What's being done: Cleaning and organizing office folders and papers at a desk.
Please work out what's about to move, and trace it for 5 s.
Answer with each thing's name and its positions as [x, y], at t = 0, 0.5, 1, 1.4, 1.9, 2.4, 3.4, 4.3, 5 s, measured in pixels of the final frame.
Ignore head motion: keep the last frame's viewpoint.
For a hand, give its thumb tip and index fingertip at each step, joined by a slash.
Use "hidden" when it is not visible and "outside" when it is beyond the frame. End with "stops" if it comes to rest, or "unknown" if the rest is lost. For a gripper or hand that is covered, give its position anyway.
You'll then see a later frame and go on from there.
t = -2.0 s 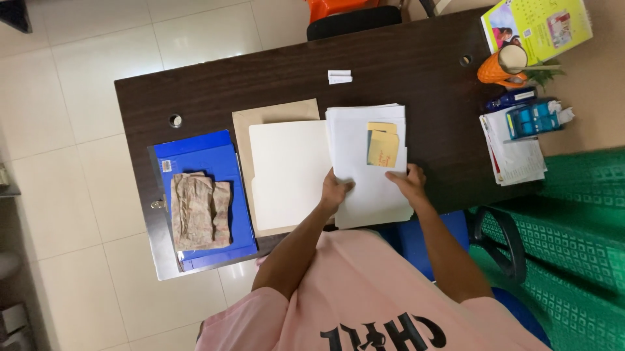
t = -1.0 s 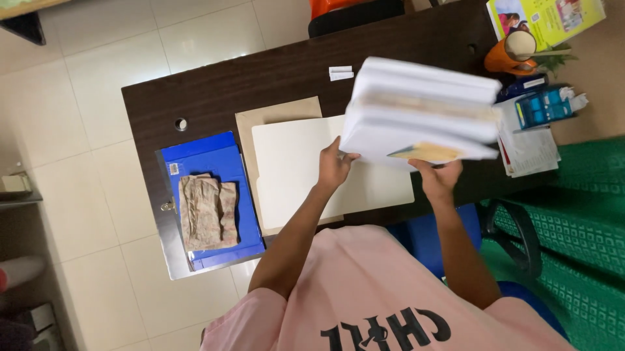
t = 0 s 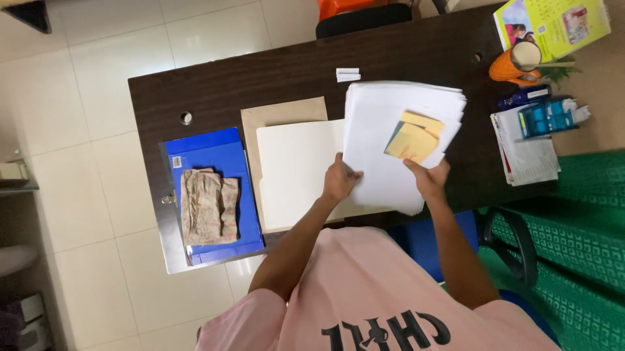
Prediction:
stack of white papers: [400, 146] [396, 172] [439, 169] [491, 151] hidden hidden [428, 171] [399, 170] [399, 166]
bunch of small yellow envelopes: [415, 137] [412, 153] [452, 147] [517, 131] hidden hidden [447, 147] [411, 150] [413, 145]
cream file folder: [308, 172] [322, 164] [361, 159] [385, 146] [430, 163] [350, 158] [355, 140] stops
large brown envelope: [281, 114] [281, 114] [281, 114] [281, 114] [281, 114] [281, 114] [294, 154] [294, 150] [298, 155]
left hand: [361, 172]/[345, 158] [288, 187]/[269, 170] [329, 182]/[313, 165] [358, 175]/[357, 151] [391, 190]/[398, 154] [409, 207]/[390, 172] [334, 191]/[323, 152] [328, 175]/[299, 144] [332, 171]/[327, 151]
right hand: [406, 161]/[413, 149] [409, 177]/[413, 168] [449, 176]/[455, 157] [499, 174]/[514, 140] unknown

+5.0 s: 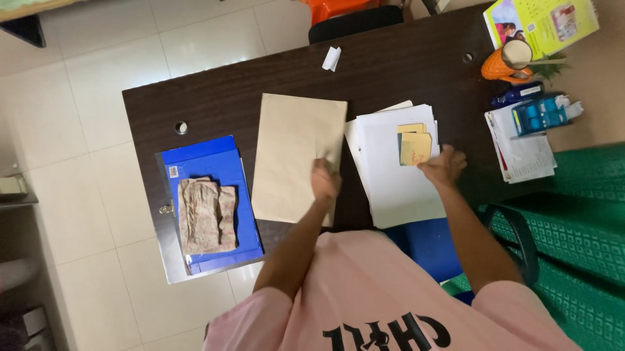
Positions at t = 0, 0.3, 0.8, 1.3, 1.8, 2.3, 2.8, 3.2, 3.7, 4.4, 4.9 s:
stack of white papers: [400, 167] [415, 159] stops
bunch of small yellow envelopes: [414, 145] [416, 142] [416, 142] [409, 146] [339, 183] [339, 197] [344, 183] [345, 189] [344, 193] [368, 177] hidden
large brown envelope: [299, 159] [310, 160] [315, 162] [308, 166] [306, 162] [313, 161] [317, 163] [324, 164] [324, 162] [318, 165] [334, 156]
left hand: [334, 174]/[328, 154] [364, 191]/[358, 173] [323, 180]/[321, 161] [325, 176]/[313, 160] [337, 185]/[331, 155] [344, 188]/[347, 166] [328, 195]/[327, 183] [327, 169]/[315, 151] [329, 166]/[312, 144] [323, 164]/[310, 158] [317, 150]/[315, 154]
right hand: [415, 166]/[442, 149] [363, 167]/[377, 153] [375, 165]/[384, 155] [402, 163]/[428, 146] [350, 184]/[341, 178] [347, 201]/[340, 193] [356, 183]/[347, 185] [354, 190]/[351, 192] [353, 193]/[354, 199] [374, 184]/[371, 181] [330, 168]/[331, 153]

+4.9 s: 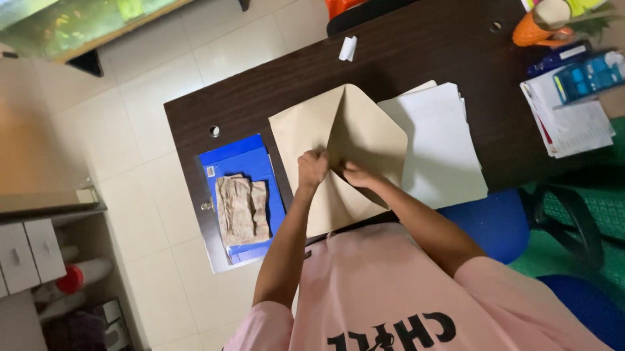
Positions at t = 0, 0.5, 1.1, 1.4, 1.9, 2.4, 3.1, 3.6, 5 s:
sheaf of white sheets: hidden hidden hidden hidden hidden hidden hidden [499, 128] [387, 168]
large brown envelope: [337, 156] [327, 164] [324, 167] [329, 164] [331, 164] [335, 161] [339, 159] [338, 164] [319, 170]
small white paper slips: [348, 49] [348, 49] [352, 66] [339, 135] hidden hidden hidden hidden hidden
left hand: [324, 151]/[324, 156] [305, 170]/[308, 171] [305, 169]/[308, 173] [311, 166]/[315, 173] [327, 158]/[326, 157] [334, 152]/[329, 155] [322, 152]/[316, 159] [327, 163]/[320, 163] [341, 169]/[335, 163]
right hand: [343, 168]/[343, 152] [357, 56]/[367, 59] [348, 72]/[355, 72] [332, 149]/[341, 140] [429, 142]/[434, 140] [456, 160]/[489, 139] [462, 160]/[481, 144] [502, 161]/[506, 132] [406, 183]/[406, 165]

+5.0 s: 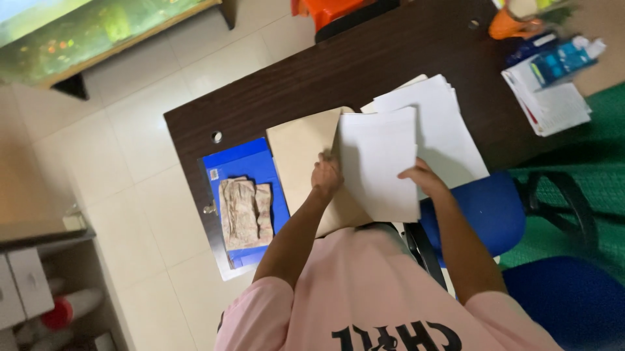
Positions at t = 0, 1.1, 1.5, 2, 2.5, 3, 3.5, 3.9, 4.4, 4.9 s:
sheaf of white sheets: [379, 164] [358, 158] [361, 161] [366, 159] [364, 161] [362, 163] [378, 154] [433, 147] [422, 148] hidden
large brown envelope: [312, 171] [318, 172] [315, 175] [318, 172] [318, 169] [313, 166] [311, 167] [327, 172] stops
left hand: [334, 168]/[328, 163] [306, 179]/[279, 165] [302, 179]/[280, 162] [310, 177]/[285, 160] [318, 177]/[293, 160] [348, 189]/[338, 169] [347, 187]/[331, 168] [351, 184]/[343, 169] [410, 166]/[384, 155] [429, 166]/[415, 157]
right hand: [399, 176]/[397, 160] [366, 171]/[367, 155] [369, 173]/[368, 154] [374, 170]/[375, 152] [370, 172]/[371, 158] [365, 171]/[372, 156] [395, 156]/[397, 141] [453, 153]/[465, 143] [445, 153]/[462, 136] [446, 160]/[463, 143]

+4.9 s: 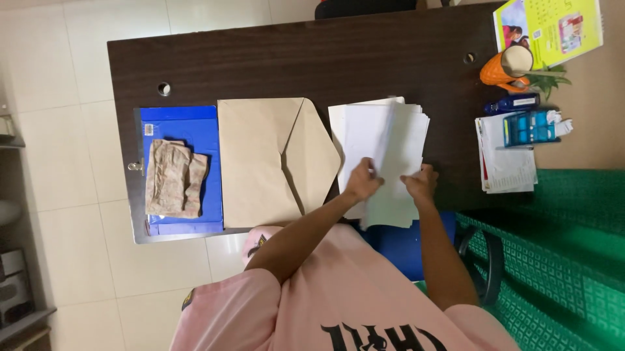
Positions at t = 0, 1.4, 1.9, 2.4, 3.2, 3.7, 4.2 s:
left hand: [380, 181]/[370, 167] [364, 186]/[347, 163] [351, 182]/[338, 165] [350, 184]/[342, 165] [349, 189]/[328, 170] [357, 191]/[342, 165] [353, 186]/[348, 175]
right hand: [400, 178]/[420, 167] [389, 177]/[420, 161] [387, 177]/[414, 162] [387, 176]/[414, 161] [389, 175]/[412, 165] [385, 178]/[416, 159] [384, 179]/[415, 159]

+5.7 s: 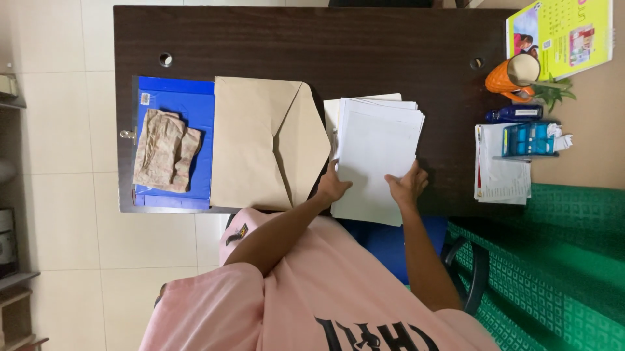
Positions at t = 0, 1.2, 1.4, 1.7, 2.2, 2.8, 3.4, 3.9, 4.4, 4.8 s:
stack of white papers: [377, 161] [402, 152] stops
sheaf of white sheets: hidden [392, 149] [370, 157] [350, 150] [358, 166] [353, 157] [340, 139] [335, 127] [341, 117] [300, 121]
large brown envelope: [269, 143] [269, 143] [269, 143] [269, 143] [283, 145] [281, 149] [268, 146] [275, 145] [302, 135] [318, 140]
left hand: [351, 184]/[335, 159] [351, 171]/[344, 138] [337, 172]/[325, 143] [316, 173]/[308, 150] [308, 162]/[299, 149] [299, 151]/[298, 132] [292, 155]/[285, 120] [301, 151]/[286, 112] [315, 150]/[293, 99] [306, 150]/[279, 107]
right hand: [385, 178]/[418, 160] [413, 171]/[416, 158] [388, 171]/[395, 156] [367, 166]/[376, 145] [380, 173]/[385, 151] [373, 166]/[378, 146] [362, 147]/[364, 123] [364, 139]/[365, 117] [354, 143]/[363, 106] [314, 149]/[316, 122]

